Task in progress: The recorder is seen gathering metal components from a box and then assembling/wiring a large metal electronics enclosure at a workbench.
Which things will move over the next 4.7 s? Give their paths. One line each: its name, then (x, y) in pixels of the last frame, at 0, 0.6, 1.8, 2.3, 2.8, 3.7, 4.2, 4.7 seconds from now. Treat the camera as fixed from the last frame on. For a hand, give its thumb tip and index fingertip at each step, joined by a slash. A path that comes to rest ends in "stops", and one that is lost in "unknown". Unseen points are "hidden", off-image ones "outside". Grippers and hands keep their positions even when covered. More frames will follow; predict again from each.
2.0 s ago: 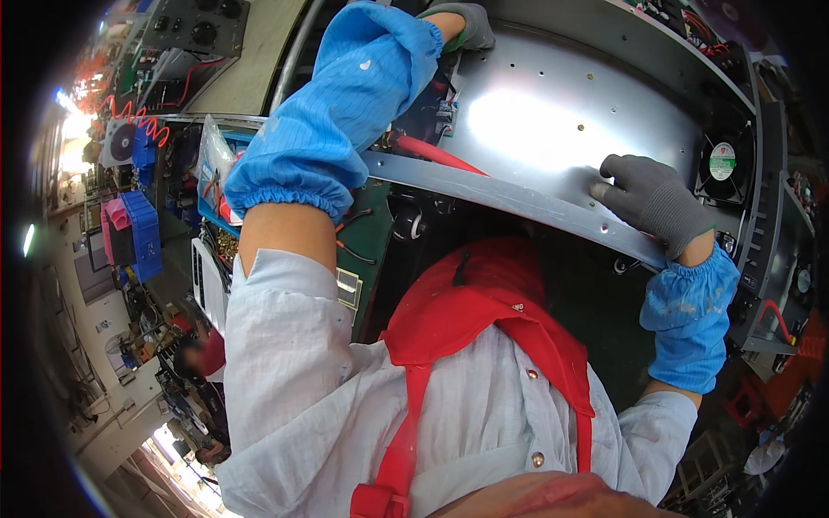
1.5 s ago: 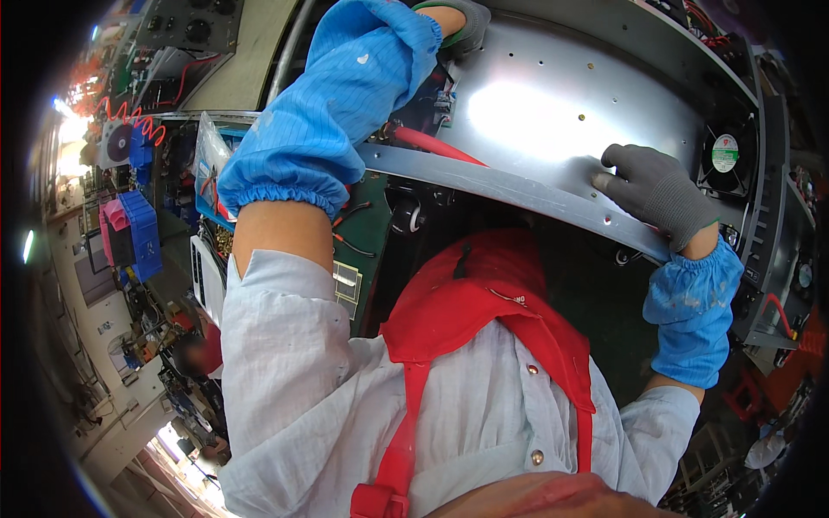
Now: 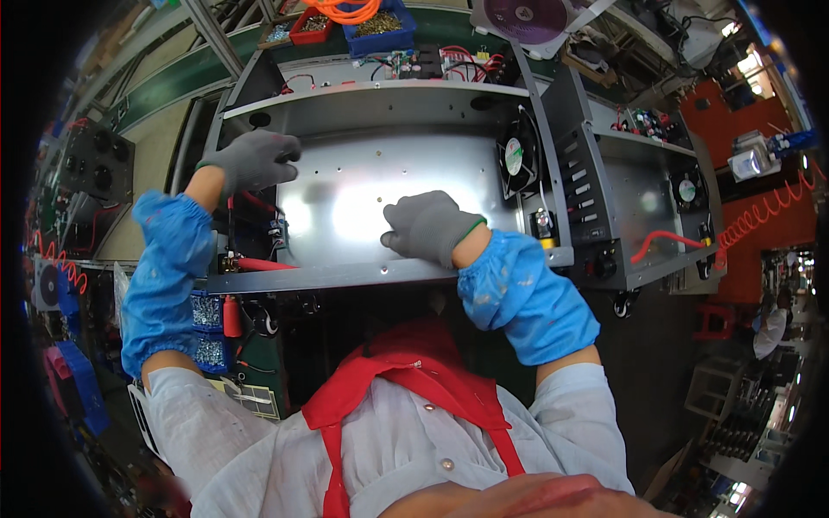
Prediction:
large open metal enclosure with fan and red hose: (382, 188) (385, 186) (392, 198) stops
left hand: (288, 164)/(290, 151) (228, 140)/(217, 138) (228, 143)/(218, 144) (230, 149)/(218, 142) (229, 149)/(221, 142) (225, 160)/(225, 152) (228, 144)/(225, 144) (229, 145)/(223, 145)
right hand: (391, 239)/(405, 227) (499, 54)/(493, 44) (501, 67)/(502, 65) (502, 87)/(503, 79) (510, 59)/(504, 60) (513, 69)/(505, 72) (512, 74)/(515, 74) (497, 92)/(498, 84)

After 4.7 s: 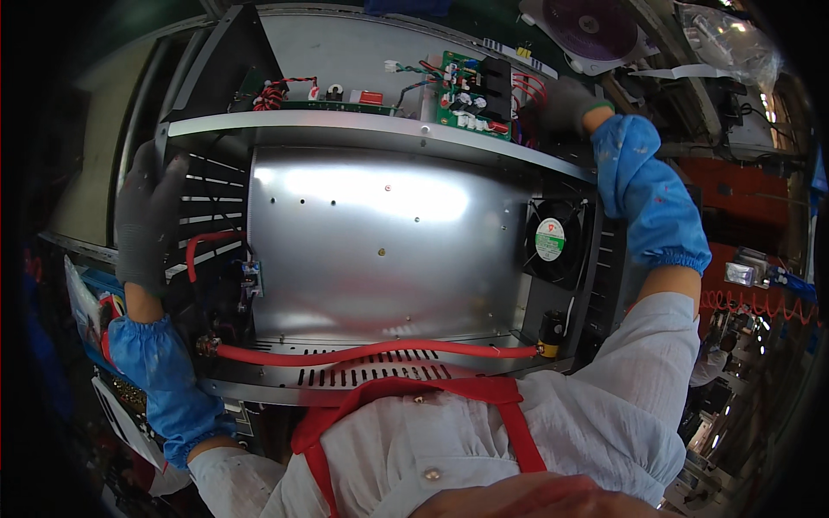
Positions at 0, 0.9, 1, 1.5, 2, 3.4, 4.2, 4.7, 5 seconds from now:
left hand: (179, 159)/(172, 147) (177, 158)/(170, 154) (177, 156)/(169, 154) (180, 145)/(163, 143) (169, 130)/(157, 130) (196, 137)/(180, 135) (196, 138)/(183, 134) (193, 147)/(184, 135) (189, 149)/(184, 137)
right hand: (536, 120)/(539, 108) (502, 82)/(506, 78) (500, 78)/(505, 71) (502, 71)/(512, 76) (489, 62)/(514, 69) (513, 105)/(527, 100) (571, 101)/(567, 94) (591, 132)/(601, 105) (572, 116)/(577, 87)

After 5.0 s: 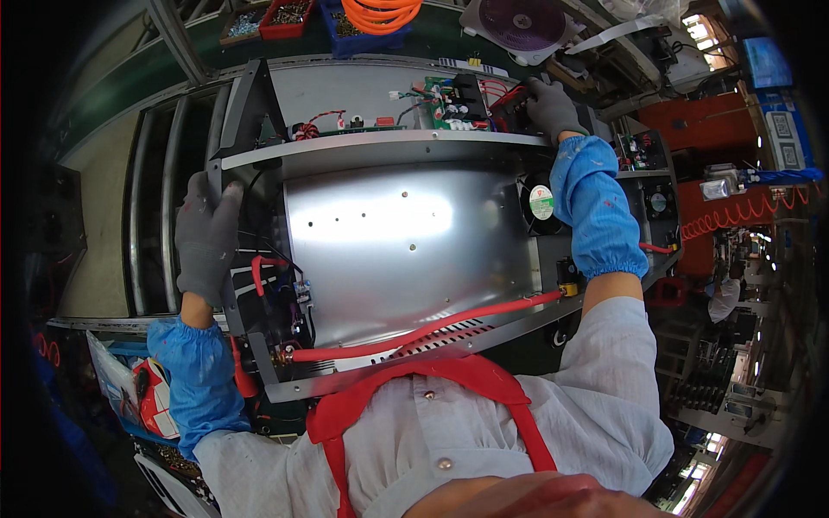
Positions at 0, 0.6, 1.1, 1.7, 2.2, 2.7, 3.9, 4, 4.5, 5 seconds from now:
left hand: (232, 187)/(219, 180) (230, 191)/(218, 183) (224, 194)/(219, 181) (242, 304)/(216, 268) (243, 299)/(216, 264) (256, 300)/(227, 261) (329, 137)/(332, 71) (335, 141)/(342, 67) (327, 152)/(351, 85) (328, 153)/(353, 91)
right hand: (529, 102)/(527, 77) (528, 99)/(517, 85) (526, 108)/(531, 77) (579, 289)/(571, 274) (587, 285)/(575, 269) (590, 287)/(582, 273) (589, 275)/(580, 261) (590, 277)/(580, 263) (592, 279)/(580, 267) (591, 280)/(579, 271)

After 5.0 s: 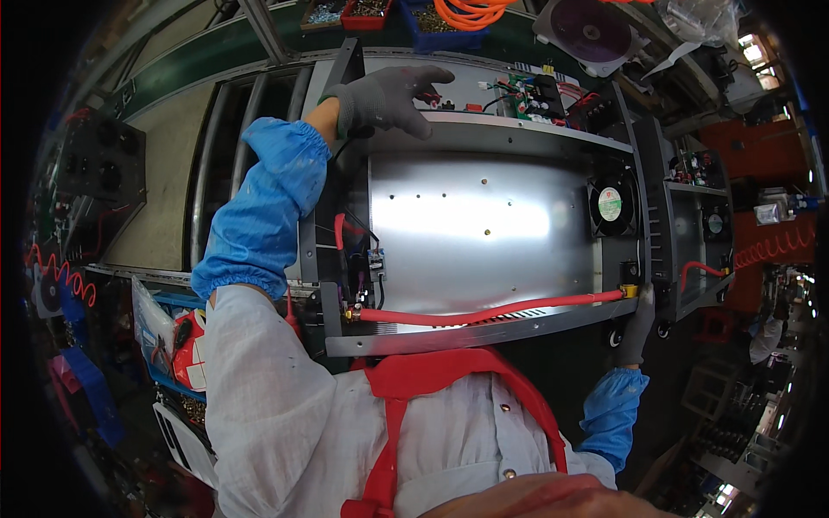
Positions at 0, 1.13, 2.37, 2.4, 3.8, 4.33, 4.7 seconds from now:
left hand: (419, 130)/(444, 78) (533, 141)/(551, 78) (497, 87)/(524, 66) (497, 84)/(526, 65) (525, 85)/(507, 68) (520, 73)/(509, 75) (513, 82)/(501, 85)

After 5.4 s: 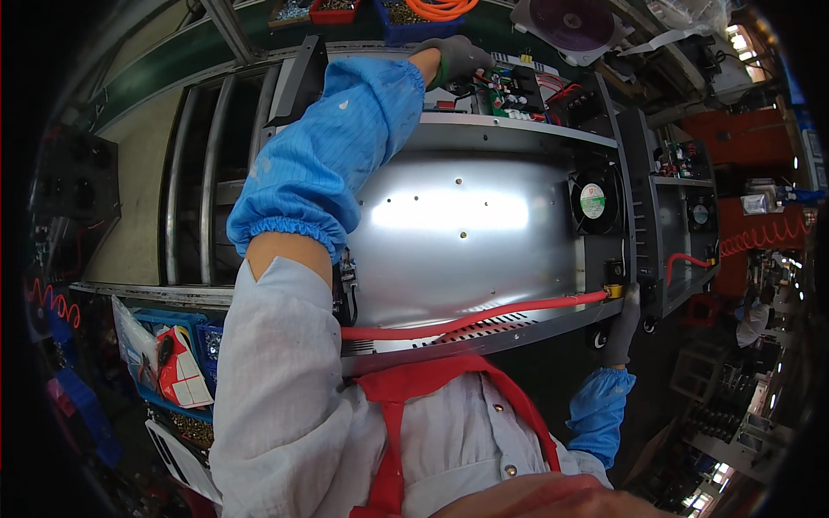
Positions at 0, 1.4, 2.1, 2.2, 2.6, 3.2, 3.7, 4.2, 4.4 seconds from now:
large open metal enclosure with fan and red hose: (460, 220) (460, 220) (463, 220) (464, 221) (498, 219) (521, 192) stops
left hand: (491, 73)/(476, 73) (497, 71)/(481, 57) (480, 55)/(468, 52) (479, 47)/(470, 45) (487, 37)/(482, 30) (644, 132)/(638, 114) (631, 105)/(621, 96) (641, 110)/(633, 105) (639, 113)/(630, 107)
right hand: (637, 287)/(622, 279) (635, 285)/(619, 276) (624, 285)/(616, 272) (626, 285)/(617, 271) (623, 281)/(615, 271) (699, 242)/(696, 226) (678, 161)/(679, 155) (676, 160)/(676, 146) (681, 164)/(680, 153)

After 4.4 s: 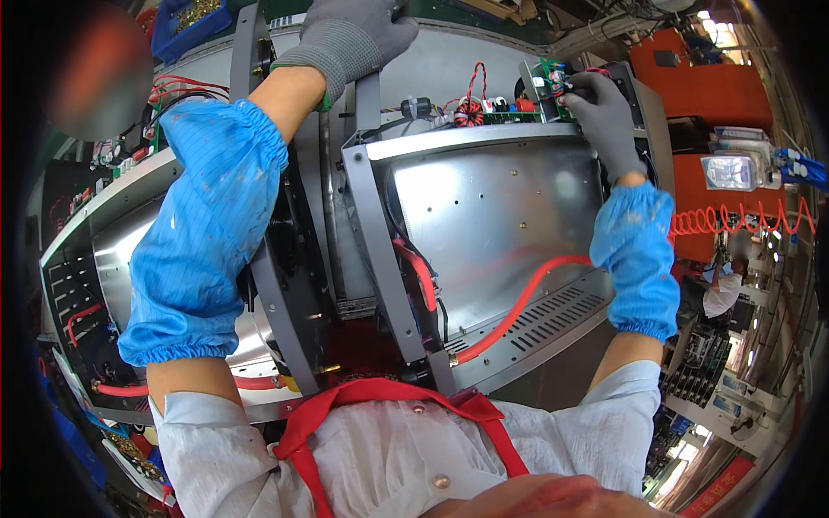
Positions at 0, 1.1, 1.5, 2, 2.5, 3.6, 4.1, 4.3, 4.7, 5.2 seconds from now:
right hand: (567, 100)/(568, 83) (521, 101)/(488, 75) (521, 103)/(486, 57) (519, 101)/(489, 73) (514, 94)/(492, 63) (504, 86)/(494, 66) unknown

